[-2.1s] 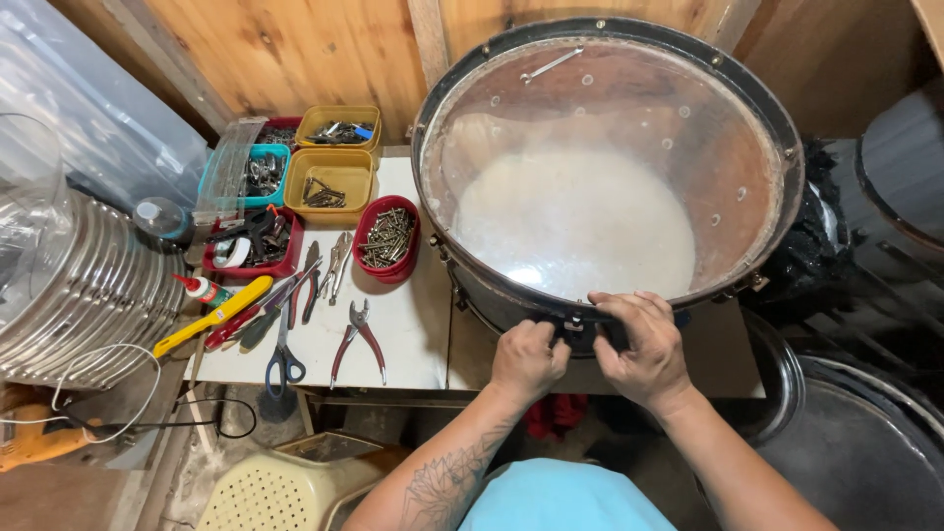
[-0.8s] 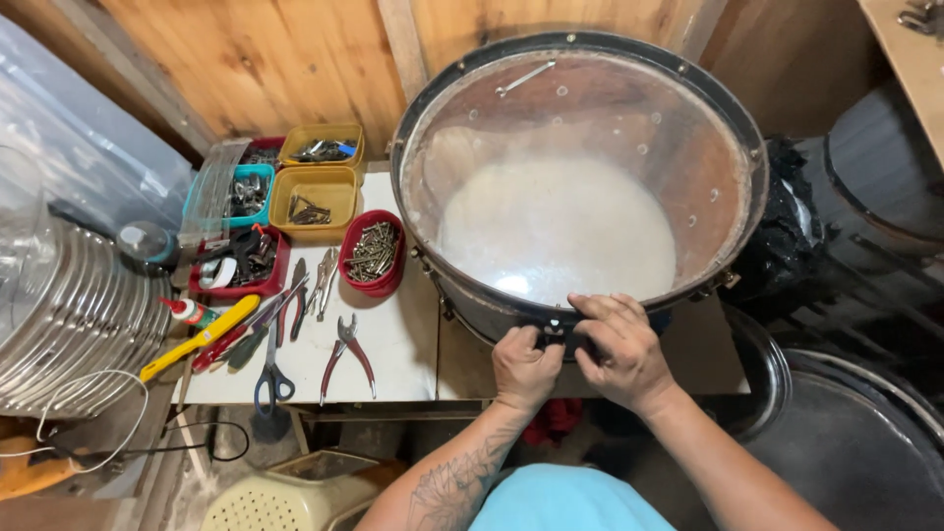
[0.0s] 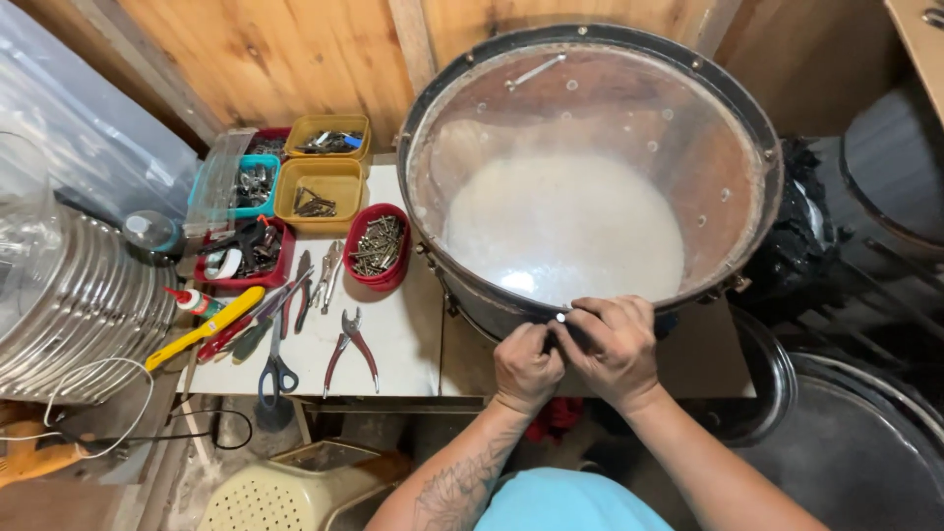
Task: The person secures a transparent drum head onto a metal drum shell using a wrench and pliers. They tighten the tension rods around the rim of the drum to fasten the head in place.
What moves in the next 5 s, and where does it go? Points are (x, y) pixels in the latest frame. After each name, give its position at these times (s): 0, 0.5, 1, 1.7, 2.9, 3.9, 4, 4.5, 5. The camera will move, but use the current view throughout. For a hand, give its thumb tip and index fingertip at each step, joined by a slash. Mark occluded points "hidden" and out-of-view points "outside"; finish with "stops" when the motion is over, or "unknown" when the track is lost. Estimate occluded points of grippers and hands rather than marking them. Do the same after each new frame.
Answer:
red-handled slip-joint pliers: (351, 344) (351, 344) (367, 351) (523, 382) (576, 359) (565, 375) (542, 390) (388, 371) (381, 338)
metal tension rod with black claw: (559, 322) (602, 309) (593, 230) (569, 246) (569, 248) (571, 247) (576, 244) (585, 250) (572, 284)
left hand: (552, 333)/(552, 340) (425, 335)/(400, 325) (380, 383)/(365, 380) (510, 448)/(533, 410) (562, 387)/(558, 424) (555, 423)/(547, 443) (529, 439)/(526, 449) (399, 385)/(388, 389) (401, 360)/(384, 348)
right hand: (556, 322)/(566, 319) (600, 299)/(601, 299) (586, 240)/(589, 225) (565, 260)/(572, 248) (570, 260)/(575, 253) (570, 262)/(576, 250) (574, 261)/(580, 247) (569, 260)/(570, 248) (560, 297)/(574, 308)

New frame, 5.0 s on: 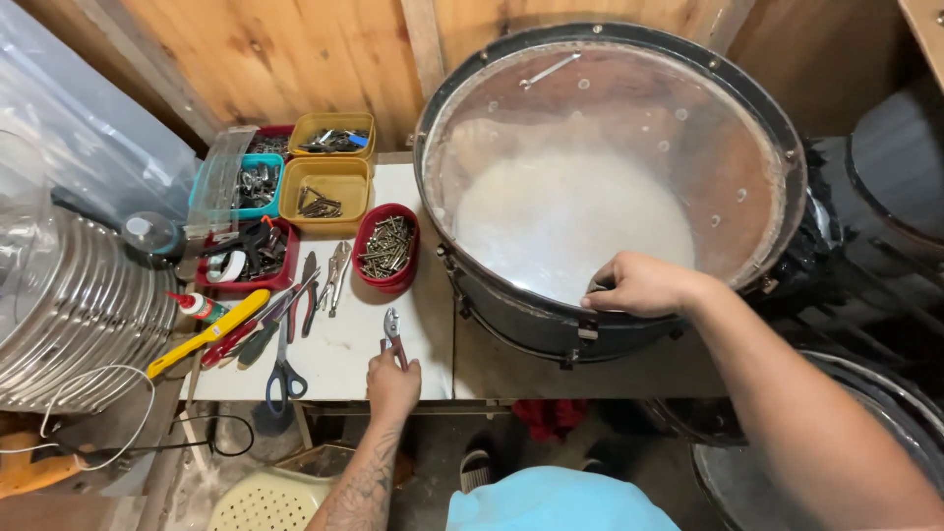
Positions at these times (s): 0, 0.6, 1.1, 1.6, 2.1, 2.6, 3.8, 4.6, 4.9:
red-handled slip-joint pliers: (394, 342) (394, 346) (394, 346) (394, 346) (394, 346) (394, 346) (390, 333) (432, 376) (514, 399)
metal tension rod with black claw: (599, 286) (605, 272) (577, 397) (545, 386) (537, 341) (540, 345) hidden hidden hidden
left hand: (414, 364)/(396, 352) (468, 351)/(469, 340) (575, 399)/(572, 396) (548, 384)/(545, 381) (535, 347)/(543, 332) (541, 349)/(545, 341) (425, 353)/(400, 347) (428, 387)/(439, 396) (508, 439)/(513, 409)
right hand: (587, 299)/(600, 310) (606, 290)/(579, 273) (582, 404)/(579, 391) (583, 366)/(620, 318) (587, 346)/(606, 307) (574, 342)/(607, 307) (574, 351)/(604, 306) (534, 388)/(530, 392) (508, 379)/(502, 377)

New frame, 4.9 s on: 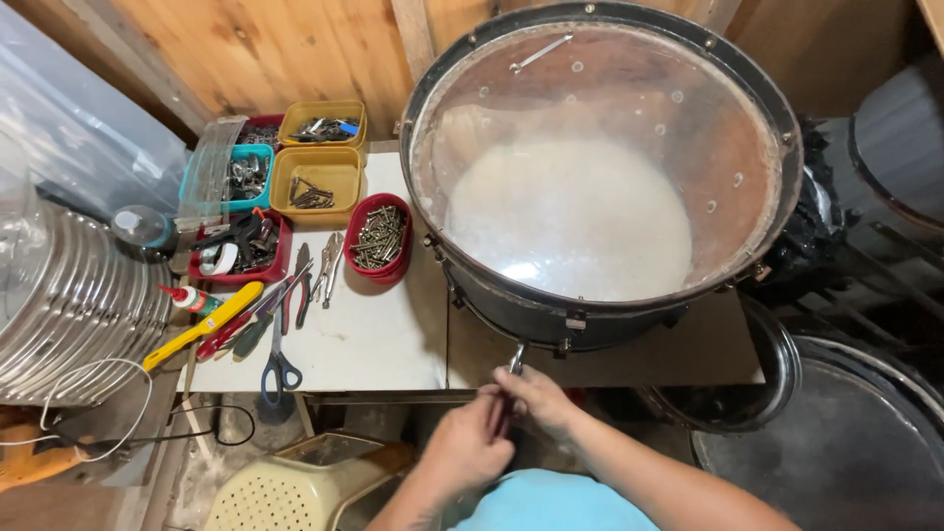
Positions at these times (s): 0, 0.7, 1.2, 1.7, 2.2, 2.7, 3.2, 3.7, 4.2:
red-handled slip-joint pliers: (506, 394) (560, 374) (569, 372) (569, 374) (569, 373) (569, 374) (577, 374) (512, 398) (398, 361)
left hand: (500, 434)/(506, 402) (539, 448)/(527, 451) (558, 437)/(549, 420) (555, 443)/(545, 440) (565, 449)/(558, 449) (562, 451)/(559, 450) (555, 448)/(553, 443) (472, 445)/(477, 441) (401, 383)/(389, 396)
right hand: (501, 373)/(496, 370) (529, 368)/(547, 374) (538, 350)/(561, 373) (539, 353)/(558, 376) (541, 355)/(563, 373) (543, 356)/(566, 371) (539, 348)/(561, 373) (565, 393)/(552, 397) (697, 448)/(688, 461)

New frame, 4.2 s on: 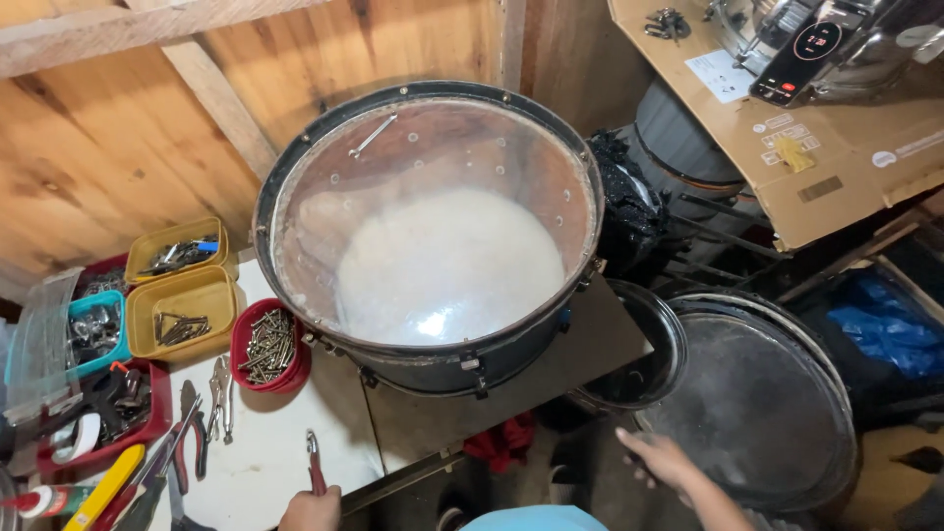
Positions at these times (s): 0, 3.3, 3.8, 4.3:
red-handled slip-joint pliers: (316, 469) (334, 386) stops
right hand: (619, 433)/(618, 448) (804, 117)/(826, 101) (672, 234)/(669, 239) (563, 402)/(585, 402)

